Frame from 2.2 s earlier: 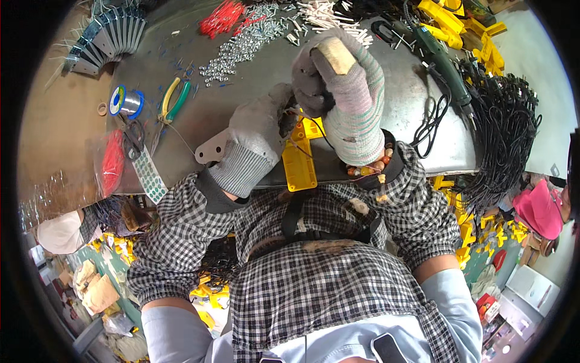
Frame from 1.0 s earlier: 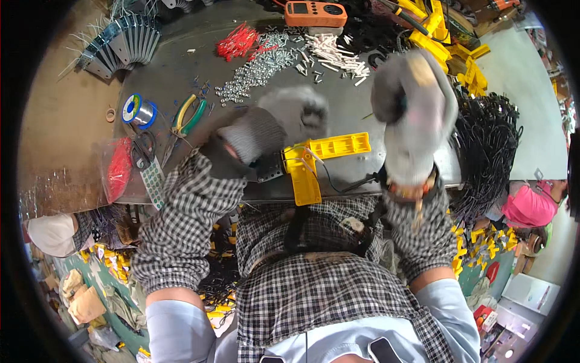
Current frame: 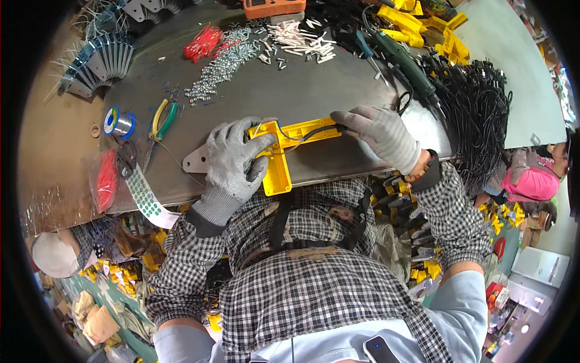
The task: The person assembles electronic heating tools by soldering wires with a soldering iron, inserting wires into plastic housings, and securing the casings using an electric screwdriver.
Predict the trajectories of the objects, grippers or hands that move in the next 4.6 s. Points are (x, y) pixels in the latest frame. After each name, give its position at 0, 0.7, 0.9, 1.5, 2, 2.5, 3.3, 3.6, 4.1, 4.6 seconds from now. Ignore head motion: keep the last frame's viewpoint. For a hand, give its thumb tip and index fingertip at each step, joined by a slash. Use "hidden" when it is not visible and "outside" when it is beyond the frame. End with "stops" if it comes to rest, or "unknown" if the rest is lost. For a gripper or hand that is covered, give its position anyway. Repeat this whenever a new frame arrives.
heating tool with yellow housing and metal plate: (266, 141) (272, 140) (275, 140) (260, 138) (257, 138) (258, 129) (255, 130) (263, 127) (238, 125) (229, 123)
yellow plastic housing cover: hidden hidden hidden hidden hidden hidden (481, 46) (383, 96) (285, 131) (276, 126)
left hand: (259, 160)/(268, 137) (266, 163)/(270, 134) (295, 145)/(286, 96) (295, 208)/(277, 167) (290, 200)/(278, 165) (285, 194)/(271, 153) (285, 193)/(269, 155) (293, 190)/(277, 152) (301, 190)/(291, 120) (284, 195)/(287, 114)
right hand: (350, 131)/(339, 114) (292, 134)/(295, 123) (289, 136)/(293, 123) (287, 152)/(270, 137) (283, 153)/(267, 143) (308, 102)/(299, 90) (458, 54)/(457, 43) (352, 107)/(351, 72) (299, 136)/(287, 97) (301, 130)/(292, 101)

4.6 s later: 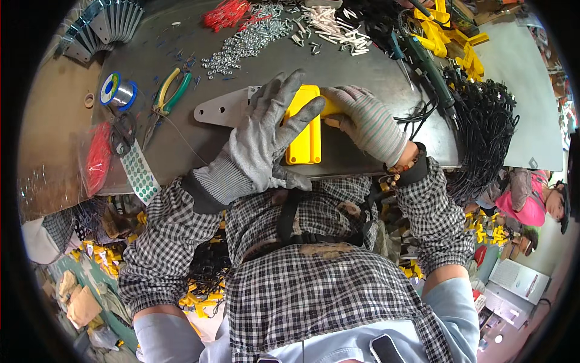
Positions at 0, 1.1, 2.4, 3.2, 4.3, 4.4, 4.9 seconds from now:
heating tool with yellow housing and metal plate: (254, 103) (290, 112) (282, 105) (297, 115) (297, 115) (297, 115) (298, 109)
yellow plastic housing cover: (304, 113) (304, 115) (335, 104) (319, 117) stops
left hand: (309, 188)/(328, 105) (304, 172)/(312, 125) (332, 129)/(327, 103) (287, 48)/(292, 44) (301, 166)/(303, 156) (305, 173)/(306, 163) (309, 161)/(310, 143)
right hand: (330, 121)/(325, 89) (423, 0)/(418, 3) unknown

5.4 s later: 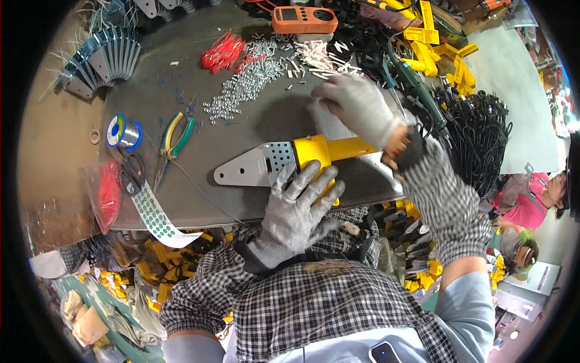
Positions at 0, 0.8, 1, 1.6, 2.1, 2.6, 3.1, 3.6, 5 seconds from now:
heating tool with yellow housing and metal plate: (295, 154) (311, 158) (311, 158) (322, 165) (322, 165) (322, 165) (309, 171) (304, 169) (295, 151)
yellow plastic housing cover: (317, 153) (323, 158) (322, 157) (329, 163) (329, 163) (329, 163) (321, 164) (318, 167) (355, 150)
dark green electric screwdriver: (420, 94) (420, 94) (420, 94) (420, 94) (420, 94) (420, 94) (420, 94) (420, 94) (483, 113)
left hand: (324, 214)/(337, 187) (368, 137)/(364, 132) (365, 137)/(363, 132) (329, 151)/(319, 121) (318, 113)/(325, 85) (368, 110)/(377, 91) (327, 130)/(331, 120) (313, 139)/(314, 132) (362, 160)/(354, 137)
right hand: (322, 112)/(319, 101) (363, 158)/(370, 146) (363, 162)/(369, 148) (419, 136)/(422, 123) (422, 84)/(425, 84) (394, 111)/(397, 101) (347, 162)/(348, 154) (392, 137)/(399, 121) (485, 107)/(473, 95)

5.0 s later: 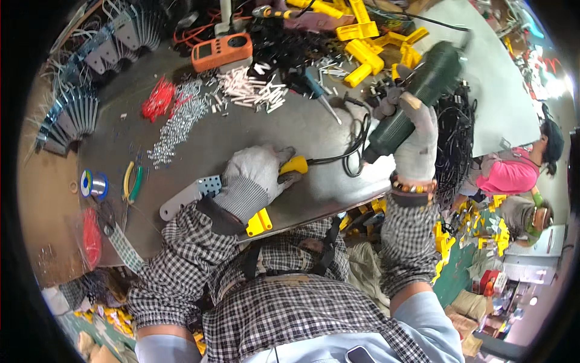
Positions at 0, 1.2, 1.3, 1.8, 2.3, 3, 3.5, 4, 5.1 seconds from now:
heating tool with yellow housing and metal plate: (216, 187) (215, 191) (216, 189) (216, 187) (205, 189) (213, 181) (217, 181) (220, 182) (198, 211)
yellow plastic housing cover: (281, 172) (274, 191) (276, 191) (273, 192) (263, 191) (269, 187) (273, 191) (277, 188) (259, 186)
dark green electric screwdriver: (415, 100) (365, 145) (362, 131) (351, 133) (380, 167) (311, 224) (245, 258) (248, 284) (312, 120)
left hand: (294, 180)/(285, 157) (288, 184)/(279, 170) (289, 183)/(282, 168) (287, 186)/(282, 164) (267, 180)/(271, 157) (271, 173)/(262, 157) (274, 172)/(262, 158) (273, 177)/(264, 160) (269, 213)/(251, 180)
right hand: (413, 92)/(401, 82) (315, 140)/(313, 109) (304, 138)/(314, 97) (329, 173)/(309, 136) (338, 160)/(317, 121) (271, 215)/(283, 190) (255, 295)/(214, 247) (247, 291)/(219, 237) (357, 77)/(309, 48)

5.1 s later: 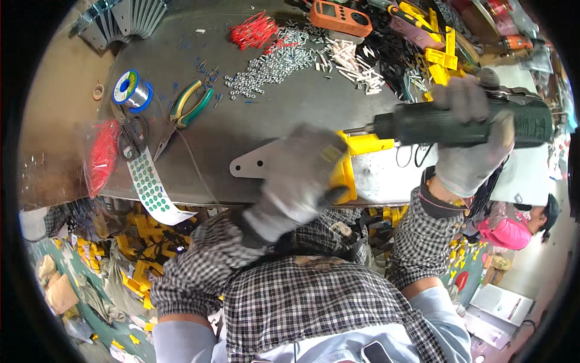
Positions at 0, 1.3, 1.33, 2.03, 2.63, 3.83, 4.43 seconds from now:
heating tool with yellow housing and metal plate: (272, 161) (302, 154) (302, 154) (302, 154) (302, 154) (301, 150) (293, 148)
yellow plastic housing cover: (345, 156) (325, 157) stops
dark green electric screwdriver: (458, 123) (408, 121) (408, 122) (409, 122) (412, 127) (413, 126) (424, 147)
left hand: (347, 185)/(347, 148) (235, 97)/(239, 98) (237, 96)/(239, 97) (291, 148)/(288, 140) (292, 149)/(290, 141) (296, 158)/(297, 142) (222, 94)/(220, 93)
right hand: (502, 116)/(471, 75) (430, 102)/(418, 100) (430, 102)/(418, 100) (430, 104)/(420, 103) (436, 112)/(423, 110) (433, 107)/(422, 106) (447, 133)/(435, 125)

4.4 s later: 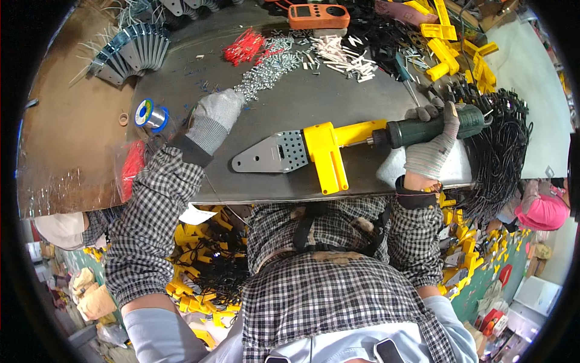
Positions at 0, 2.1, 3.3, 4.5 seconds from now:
heating tool with yellow housing and metal plate: (305, 147) (326, 148) (248, 147) (253, 146)
yellow plastic housing cover: (327, 147) (337, 149) (256, 117) (224, 115)
white sheet of green stickers: (194, 214) (194, 214) (194, 214) (192, 193)
left hand: (231, 105)/(230, 105) (302, 163)/(303, 145) (221, 160)/(214, 150) (197, 220)/(198, 210)
right hand: (452, 108)/(439, 102) (411, 84)/(402, 75) (384, 25)/(379, 17) (208, 114)/(199, 103)

